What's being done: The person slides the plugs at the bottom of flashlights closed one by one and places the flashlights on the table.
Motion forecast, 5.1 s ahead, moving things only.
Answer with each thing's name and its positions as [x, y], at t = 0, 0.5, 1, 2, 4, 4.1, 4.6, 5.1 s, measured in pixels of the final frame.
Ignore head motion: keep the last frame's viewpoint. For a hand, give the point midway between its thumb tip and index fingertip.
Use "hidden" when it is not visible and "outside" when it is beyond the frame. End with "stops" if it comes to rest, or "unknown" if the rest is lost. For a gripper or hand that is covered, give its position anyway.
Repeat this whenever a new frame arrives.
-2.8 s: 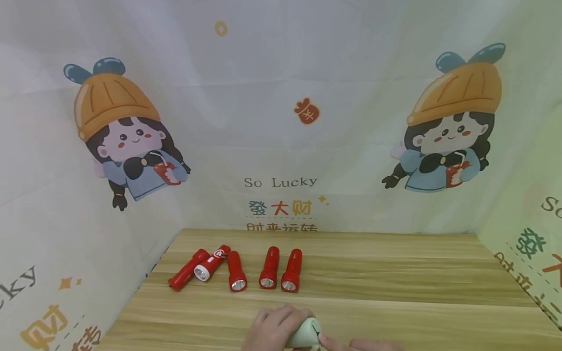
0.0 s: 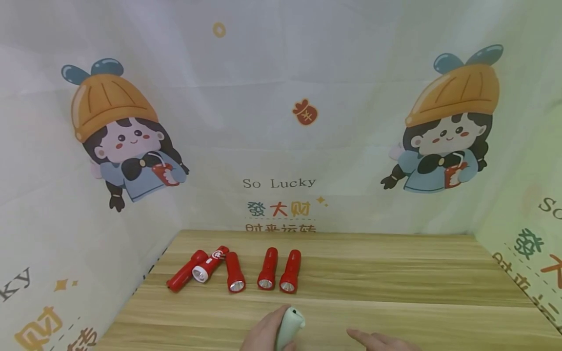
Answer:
pale green flashlight with yellow rim: [288, 331] [295, 311] [305, 277] [314, 262] [350, 272] [348, 271] [345, 271] [335, 270]
left hand: [288, 314] [295, 294] [301, 264] [307, 246] [332, 264] [331, 264] [336, 262] [332, 261]
right hand: [338, 336] [337, 339] [335, 343] outside outside stops

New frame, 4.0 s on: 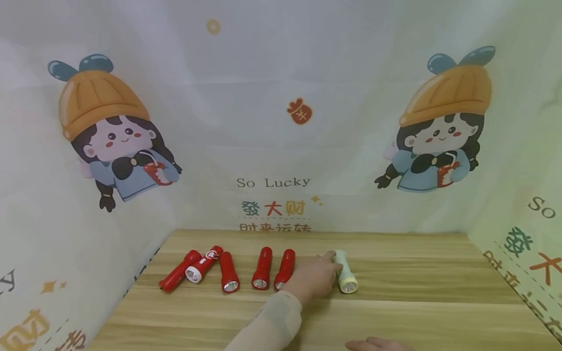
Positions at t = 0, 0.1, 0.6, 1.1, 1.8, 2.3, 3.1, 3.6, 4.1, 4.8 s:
pale green flashlight with yellow rim: [344, 271] [342, 271] [340, 270] [330, 270] [319, 275] [311, 279] [310, 279] [309, 272] stops
left hand: [327, 264] [325, 264] [331, 261] [326, 261] [309, 255] [305, 261] [301, 259] [285, 259] [275, 292] [266, 306]
right hand: outside outside outside outside outside outside outside [349, 325] [348, 316] [350, 315]

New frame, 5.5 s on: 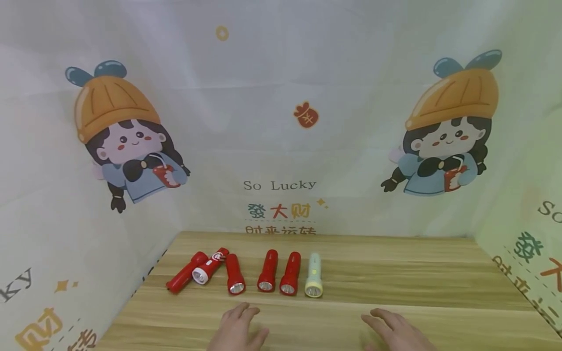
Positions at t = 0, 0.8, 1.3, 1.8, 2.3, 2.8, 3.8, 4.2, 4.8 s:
plain red flashlight: [234, 274] [234, 274] [236, 273] [235, 263] [255, 275] [268, 288] [296, 315] [301, 322] [300, 324]
left hand: [259, 309] [231, 260] [235, 264] [230, 250] [247, 261] [270, 265] [301, 300] [306, 307] [306, 307]
right hand: [350, 320] [343, 333] [342, 333] [338, 316] [340, 316] [339, 318] [326, 322] [321, 334] [319, 339]

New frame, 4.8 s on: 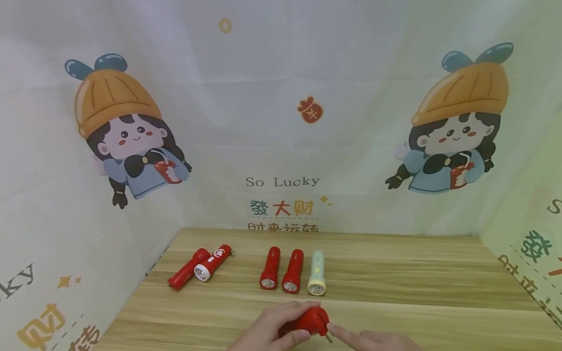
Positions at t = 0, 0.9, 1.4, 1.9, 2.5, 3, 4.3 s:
plain red flashlight: [304, 323] [309, 329] [308, 330] [290, 322] [274, 322] [287, 316] [348, 274]
left hand: [309, 306] [314, 312] [315, 316] [297, 304] [278, 297] [288, 291] [340, 256]
right hand: [322, 338] [318, 343] [319, 341] [343, 317] [356, 329] [358, 332] [360, 341]

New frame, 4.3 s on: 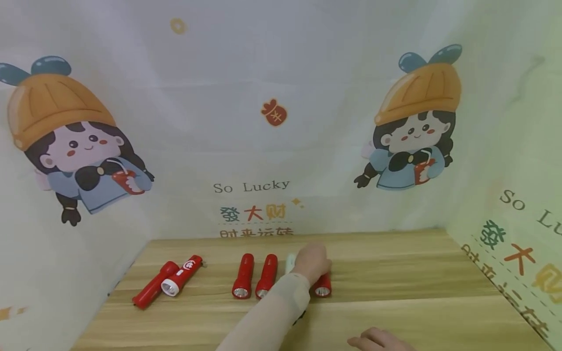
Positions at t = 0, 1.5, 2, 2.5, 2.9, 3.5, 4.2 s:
left hand: [315, 257] [271, 287] [264, 317] [263, 323] [258, 319] [257, 320] [248, 316]
right hand: [333, 345] [332, 314] [324, 310] [321, 318] stops

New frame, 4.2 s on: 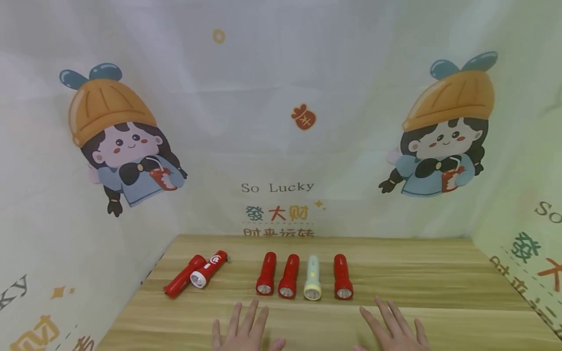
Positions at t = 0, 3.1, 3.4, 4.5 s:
red flashlight with white rim and logo: [209, 268] [215, 275] [222, 278] [287, 334]
left hand: [272, 311] [215, 262] [224, 263] [296, 317]

